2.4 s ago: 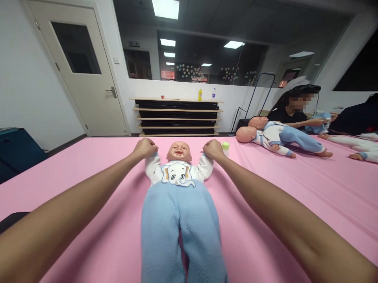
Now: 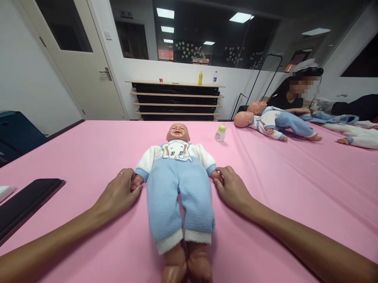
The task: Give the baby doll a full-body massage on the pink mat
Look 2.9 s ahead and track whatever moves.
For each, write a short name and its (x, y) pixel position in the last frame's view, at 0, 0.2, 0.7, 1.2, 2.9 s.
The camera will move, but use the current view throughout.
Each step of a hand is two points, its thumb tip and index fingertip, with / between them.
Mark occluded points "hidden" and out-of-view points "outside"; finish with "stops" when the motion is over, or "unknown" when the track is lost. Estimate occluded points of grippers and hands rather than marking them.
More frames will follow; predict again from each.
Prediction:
left hand: (139, 184)/(133, 186) (137, 174)/(134, 173) (161, 134)/(160, 133) (155, 131)/(156, 130) (156, 130)/(155, 128)
right hand: (218, 179)/(214, 175) (223, 169)/(219, 166) unknown

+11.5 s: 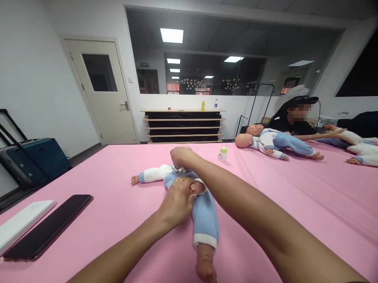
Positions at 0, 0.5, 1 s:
left hand: (192, 192)/(196, 190) (151, 234)/(151, 226) (138, 240)/(138, 231)

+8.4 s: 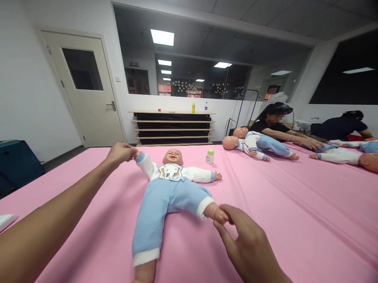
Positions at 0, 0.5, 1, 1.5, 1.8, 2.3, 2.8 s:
left hand: (138, 152)/(137, 155) (181, 167)/(183, 168) unknown
right hand: (221, 221)/(218, 216) (182, 197)/(178, 196) (220, 246)/(221, 249) (213, 215)/(209, 212) (180, 196)/(176, 196) (222, 250)/(220, 248) (218, 220)/(212, 214)

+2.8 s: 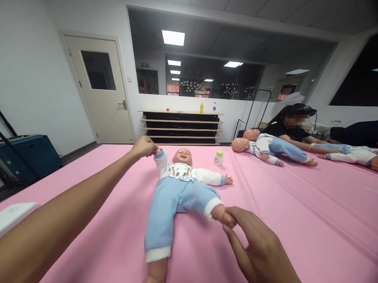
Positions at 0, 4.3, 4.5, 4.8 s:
left hand: (159, 150)/(157, 152) (139, 178)/(143, 177) (166, 159)/(168, 154) (228, 167)/(227, 167)
right hand: (231, 226)/(225, 219) (223, 182)/(222, 177) (224, 180)/(221, 174) (227, 175)/(224, 168)

